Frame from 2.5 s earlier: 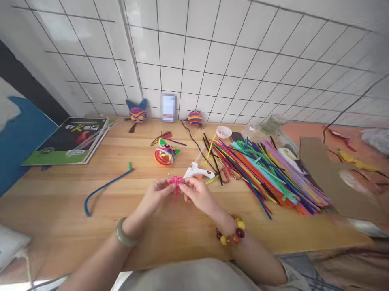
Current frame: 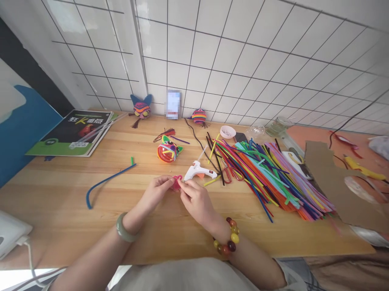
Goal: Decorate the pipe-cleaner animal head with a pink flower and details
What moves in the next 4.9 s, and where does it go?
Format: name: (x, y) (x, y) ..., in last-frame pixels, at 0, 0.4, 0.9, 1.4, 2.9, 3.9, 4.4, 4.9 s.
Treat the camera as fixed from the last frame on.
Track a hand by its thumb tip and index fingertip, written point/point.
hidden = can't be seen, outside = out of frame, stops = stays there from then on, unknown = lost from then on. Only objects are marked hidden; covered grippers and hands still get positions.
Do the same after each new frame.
right hand: (183, 189)/(174, 181) (183, 190)/(174, 182) (183, 181)/(180, 176) (182, 185)/(180, 187) (183, 184)/(183, 188) (183, 185)/(183, 190) (179, 190)/(178, 195) (176, 196)/(170, 191)

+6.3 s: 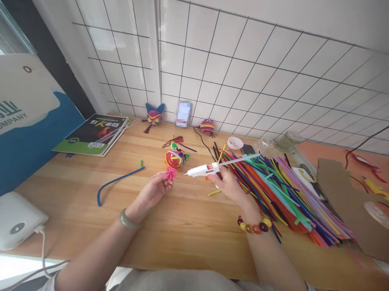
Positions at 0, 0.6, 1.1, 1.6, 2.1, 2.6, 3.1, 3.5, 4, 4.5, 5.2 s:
pink pipe-cleaner flower: (171, 173) (170, 173) (171, 175) (171, 175) (172, 176) (172, 175) (171, 175) (172, 174) (183, 186) (184, 188) (184, 190)
white hot glue gun: (203, 171) (195, 177) (194, 177) (194, 177) (195, 177) (195, 178) (202, 171) (197, 181) (201, 177) stops
left hand: (169, 174)/(169, 175) (170, 174)/(171, 175) (171, 175)/(169, 179) (171, 175)/(170, 179) (170, 175)/(170, 179) (171, 175)/(170, 180) (171, 175)/(170, 179) (170, 174)/(169, 179) (184, 185)/(182, 187) (186, 188)/(183, 192) (186, 189)/(183, 195)
right hand: (208, 175)/(207, 173) (200, 184)/(202, 180) (199, 185)/(203, 180) (199, 184)/(203, 181) (199, 185)/(203, 181) (199, 185)/(203, 181) (207, 176)/(206, 172) (202, 180)/(206, 185) (184, 190)/(186, 184) (184, 191)/(183, 193) (186, 193)/(183, 195)

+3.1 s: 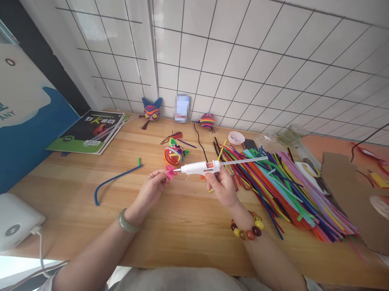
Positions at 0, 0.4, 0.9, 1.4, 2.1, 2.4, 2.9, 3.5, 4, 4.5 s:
pink pipe-cleaner flower: (170, 172) (171, 172) (183, 183) (184, 186) (183, 188) (183, 191) (183, 187) stops
white hot glue gun: (201, 168) (196, 178) (201, 174) stops
left hand: (170, 173)/(169, 176) (168, 172)/(167, 177) (183, 183)/(181, 185) (185, 186)/(182, 190) (185, 187)/(182, 193) (183, 188)/(180, 194) (180, 181)/(182, 191) (184, 186)/(182, 192) stops
right hand: (207, 173)/(206, 169) (202, 176)/(206, 181) (183, 188)/(185, 181) (183, 189)/(183, 190) (185, 191)/(182, 193) (185, 193)/(185, 195) (187, 189)/(187, 191) (186, 191)/(185, 192) stops

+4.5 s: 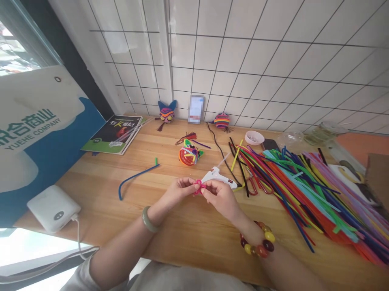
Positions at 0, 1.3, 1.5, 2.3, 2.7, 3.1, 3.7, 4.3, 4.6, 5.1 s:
pink pipe-cleaner flower: (199, 188) (194, 181) (194, 181) (195, 183) (196, 184) (197, 184) (199, 188) (199, 197) (197, 199) (200, 194)
left hand: (201, 187)/(199, 189) (195, 180)/(192, 183) (195, 179)/(192, 181) (199, 182)/(195, 185) (199, 184)/(196, 185) (197, 183)/(195, 185) (200, 186)/(196, 189) (200, 195)/(195, 197) (198, 197)/(193, 199) (200, 191)/(199, 195)
right hand: (200, 191)/(200, 193) (201, 184)/(196, 187) (202, 181)/(200, 189) (198, 186)/(199, 193) (198, 187)/(199, 192) (198, 187)/(199, 194) (204, 179)/(202, 192) (204, 183)/(208, 190) (204, 181)/(207, 190) (203, 184)/(201, 189)

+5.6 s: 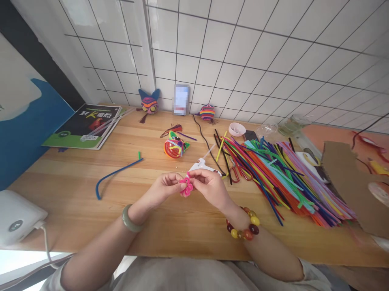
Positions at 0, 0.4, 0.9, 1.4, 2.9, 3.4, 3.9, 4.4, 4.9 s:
pink pipe-cleaner flower: (187, 187) (186, 187) (185, 184) (185, 183) (179, 172) (180, 173) (179, 175) (180, 179) (182, 178)
left hand: (188, 186)/(186, 188) (187, 186)/(185, 189) (188, 182)/(184, 184) (189, 180)/(185, 183) (179, 173)/(179, 175) (177, 171)/(179, 173) (181, 173)/(181, 174) stops
right hand: (189, 181)/(188, 176) (190, 183)/(184, 184) (192, 186)/(180, 179) (191, 180)/(184, 180) (183, 187)/(177, 186) (186, 183)/(179, 182) (184, 186)/(178, 185) (188, 184)/(184, 186) (189, 183)/(185, 184)

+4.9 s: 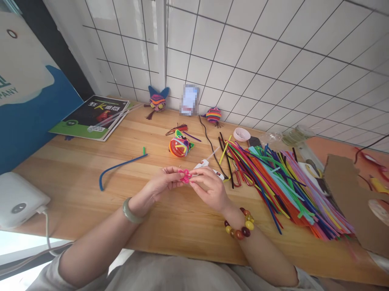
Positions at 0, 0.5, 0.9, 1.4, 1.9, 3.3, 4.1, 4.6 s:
pink pipe-cleaner flower: (186, 176) (186, 172) (188, 174) (186, 171) (187, 172) (191, 181) stops
left hand: (186, 175)/(184, 173) (188, 172)/(184, 168) (192, 178)/(191, 173) (189, 174)/(188, 172) (190, 176)/(188, 173) (192, 183)/(193, 184) (194, 188)/(190, 188) (194, 188)/(194, 185)
right hand: (193, 182)/(189, 183) (193, 173)/(190, 177) (194, 171)/(194, 173) (192, 172)/(190, 178) (189, 176)/(187, 181) (194, 176)/(193, 183) stops

